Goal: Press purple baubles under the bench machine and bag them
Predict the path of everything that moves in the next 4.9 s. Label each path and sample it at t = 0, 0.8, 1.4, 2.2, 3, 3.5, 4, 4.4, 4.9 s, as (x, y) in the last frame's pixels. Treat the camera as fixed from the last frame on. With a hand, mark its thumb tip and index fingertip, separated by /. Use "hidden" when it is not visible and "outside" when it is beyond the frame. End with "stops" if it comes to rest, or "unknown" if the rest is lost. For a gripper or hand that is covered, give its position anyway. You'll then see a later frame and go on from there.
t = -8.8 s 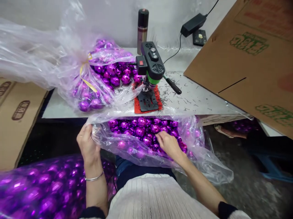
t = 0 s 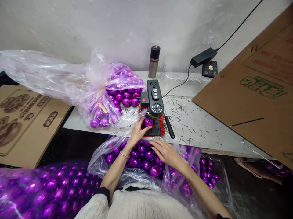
shiny purple bauble: (135, 102) (135, 102) (135, 102) (135, 102) (135, 102) (135, 103) (144, 121) (151, 122) (152, 123)
black press lever handle: (170, 128) (170, 128) (170, 134) (166, 136) (169, 135) (169, 135) (169, 134) (170, 135) (167, 136)
left hand: (152, 126)/(147, 118) (154, 127)/(149, 115) (155, 127)/(150, 117) (155, 128)/(151, 118) (136, 114)/(137, 110) (135, 98)/(135, 99) (147, 123)/(144, 116) (154, 126)/(149, 116) (155, 128)/(150, 117)
right hand: (153, 148)/(147, 143) (176, 134)/(170, 127) (162, 130)/(160, 131) (163, 133)/(160, 136) (164, 127)/(162, 135) (164, 128)/(161, 135) (163, 127)/(160, 133) (164, 128)/(160, 133) (163, 130)/(159, 135)

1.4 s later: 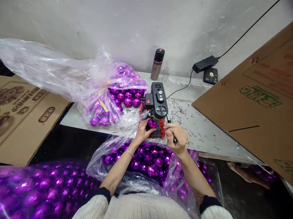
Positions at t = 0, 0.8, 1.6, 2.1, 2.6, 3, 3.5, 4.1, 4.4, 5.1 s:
shiny purple bauble: (136, 102) (136, 102) (136, 102) (137, 103) (145, 122) (152, 123) (153, 124) (153, 124) (153, 124) hidden
black press lever handle: (174, 136) (168, 138) (173, 137) (172, 137) (173, 136) (173, 138) (170, 139) (169, 139) (167, 139) (171, 138)
left hand: (156, 129)/(151, 119) (156, 129)/(151, 119) (138, 115)/(138, 111) (137, 99)/(137, 99) (148, 124)/(145, 117) (154, 127)/(150, 118) (155, 129)/(151, 118) (155, 129)/(151, 119) (155, 129)/(151, 118) (132, 102)/(128, 99)

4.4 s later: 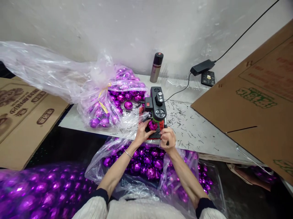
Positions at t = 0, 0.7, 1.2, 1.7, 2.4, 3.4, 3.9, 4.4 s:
shiny purple bauble: (129, 106) (127, 105) (134, 110) (150, 124) (154, 124) (153, 125) hidden hidden
black press lever handle: (167, 139) (171, 138) (174, 137) (178, 133) (176, 136) (171, 139) stops
left hand: (155, 130)/(151, 119) (131, 103)/(127, 101) (136, 108)/(134, 105) (151, 127)/(147, 119) (156, 130)/(152, 119) (156, 130)/(151, 120) (137, 112)/(138, 107) (138, 96)/(135, 95)
right hand: (165, 135)/(161, 139) (167, 131)/(163, 137) (169, 128)/(165, 136) (171, 123)/(167, 132) (170, 127)/(164, 132) (167, 133)/(162, 138) stops

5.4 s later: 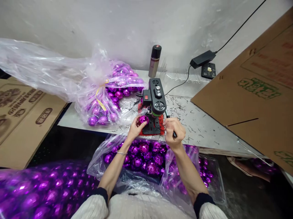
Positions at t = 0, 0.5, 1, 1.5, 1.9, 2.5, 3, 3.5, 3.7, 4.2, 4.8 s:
shiny purple bauble: (143, 120) (151, 122) (152, 122) (152, 122) (152, 122) hidden hidden hidden hidden hidden hidden
shiny purple bauble: hidden hidden hidden hidden hidden hidden hidden (141, 100) (136, 106) (148, 120) (152, 121)
black press lever handle: (174, 132) (173, 132) (172, 134) (169, 135) (164, 135) (172, 133) stops
left hand: (146, 121)/(142, 116) (153, 127)/(150, 117) (155, 125)/(152, 115) (155, 126)/(152, 117) (156, 125)/(151, 116) (141, 120)/(142, 113) (147, 106)/(147, 102) (147, 102)/(144, 97) (134, 102)/(138, 104) (152, 124)/(146, 115) (155, 126)/(151, 116)
right hand: (168, 123)/(163, 130) (168, 124)/(162, 130) (167, 125)/(162, 131) (165, 130)/(161, 133) (163, 132)/(159, 134) (168, 125)/(164, 132) stops

